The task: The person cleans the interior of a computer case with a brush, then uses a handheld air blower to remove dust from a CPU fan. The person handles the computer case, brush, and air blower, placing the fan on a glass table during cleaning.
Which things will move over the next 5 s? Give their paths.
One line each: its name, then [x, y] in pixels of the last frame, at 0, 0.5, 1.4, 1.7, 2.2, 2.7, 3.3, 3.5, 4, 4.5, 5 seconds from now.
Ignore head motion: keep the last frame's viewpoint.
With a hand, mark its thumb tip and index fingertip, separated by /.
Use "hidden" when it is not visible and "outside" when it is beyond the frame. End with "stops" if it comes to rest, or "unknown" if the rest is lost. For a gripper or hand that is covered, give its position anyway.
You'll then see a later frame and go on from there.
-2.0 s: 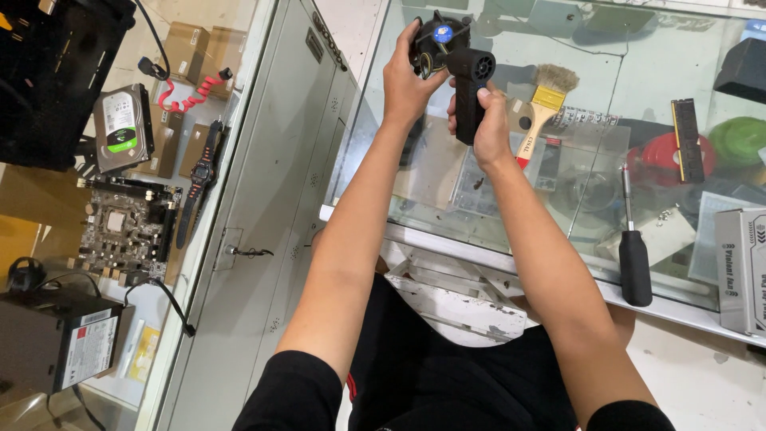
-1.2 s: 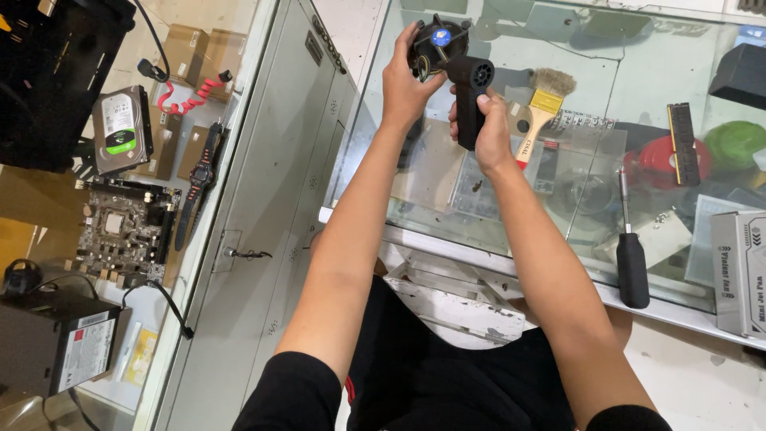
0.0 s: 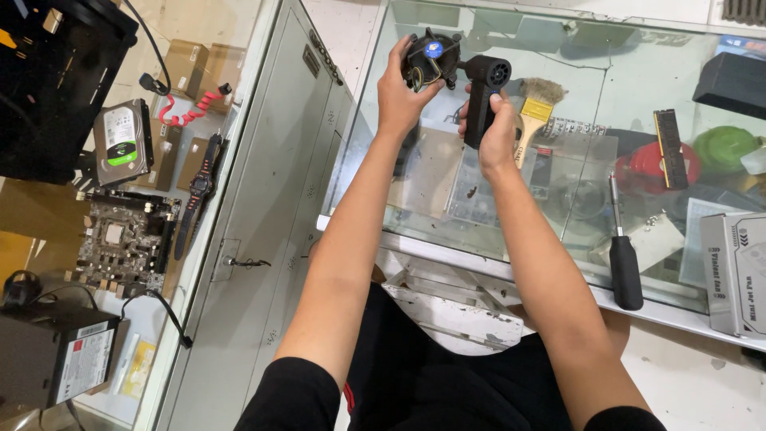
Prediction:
black handheld air blower: [482, 92] [479, 93] [482, 89] [483, 87] [482, 85] [472, 97] [459, 103] stops
right hand: [495, 99]/[467, 89] [493, 99]/[465, 89] [496, 96]/[467, 86] [496, 92]/[467, 83] [496, 90]/[466, 82] [487, 102]/[458, 94] [470, 105]/[443, 99] stops

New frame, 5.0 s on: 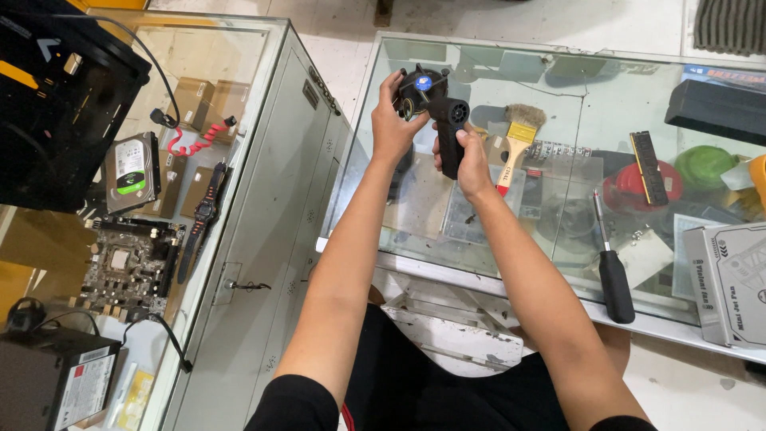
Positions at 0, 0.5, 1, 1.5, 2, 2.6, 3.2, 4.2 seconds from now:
right hand: [459, 132]/[434, 127] [458, 133]/[436, 125] [455, 139]/[435, 125] [452, 141]/[437, 127] [452, 142]/[437, 126] [454, 152]/[436, 121] [456, 149]/[438, 121] [463, 138]/[445, 122]

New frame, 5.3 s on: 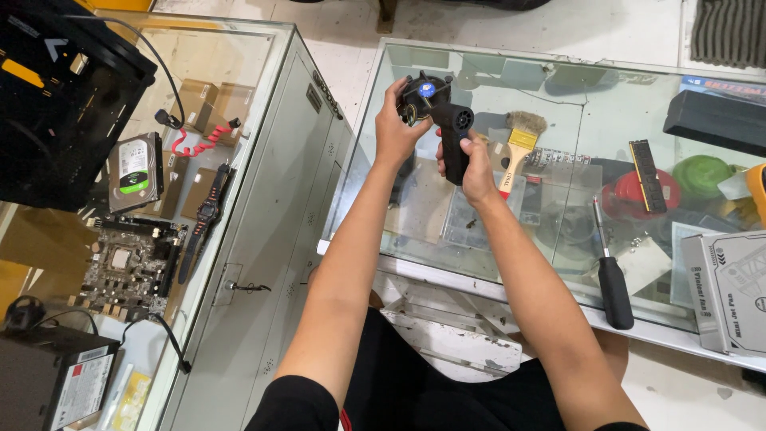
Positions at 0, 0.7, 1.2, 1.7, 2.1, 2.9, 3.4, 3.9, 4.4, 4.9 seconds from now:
black CPU cooler fan with blue label: [424, 98] [420, 118] [421, 124] [421, 159] [421, 164] [420, 156] stops
black handheld air blower: [454, 136] [462, 145] [453, 173] [465, 190] [459, 208] [464, 197] [459, 206] stops
left hand: [434, 116]/[408, 79] [432, 139]/[400, 92] [427, 150]/[401, 101] [432, 187]/[403, 133] [430, 192]/[404, 136] [429, 185]/[360, 122] stops
right hand: [461, 141]/[439, 134] [475, 151]/[449, 147] [462, 179]/[444, 178] [477, 196]/[455, 200] [467, 214]/[444, 223] [476, 203]/[451, 213] [469, 213]/[445, 219] [468, 217]/[444, 207] stops

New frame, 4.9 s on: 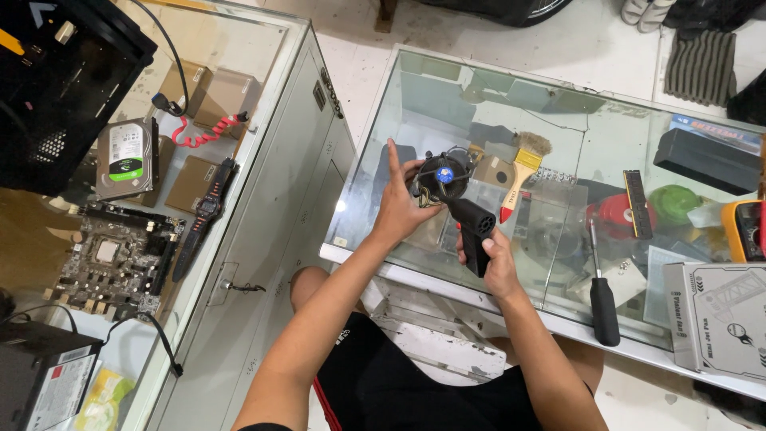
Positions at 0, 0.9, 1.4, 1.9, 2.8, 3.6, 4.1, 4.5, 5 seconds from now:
black CPU cooler fan with blue label: [442, 178] [442, 179] [439, 180] [418, 173] [333, 176] [398, 202] [476, 199] [582, 170] [675, 195]
black handheld air blower: [474, 231] [475, 232] [600, 217] [640, 255] [638, 274] [638, 274] [638, 274] [638, 274] [648, 268]
yellow paintbrush with red-tipped handle: [524, 170] [524, 170] [524, 170] [524, 170] [524, 170] [527, 176] [539, 171] [672, 193] [676, 215]
left hand: [446, 205]/[387, 140] [447, 205]/[388, 140] [446, 203]/[387, 141] [431, 187]/[362, 145] [342, 187]/[274, 195] [416, 218]/[346, 201] [487, 219]/[408, 186] [590, 192]/[530, 138] [687, 221]/[629, 148]
right hand: [483, 241]/[459, 229] [485, 243]/[461, 227] [582, 236]/[609, 217] [621, 271]/[652, 261] [567, 240]/[553, 216] [509, 209]/[529, 196] [524, 199]/[547, 181] [671, 220]/[690, 205] [628, 282]/[671, 265]

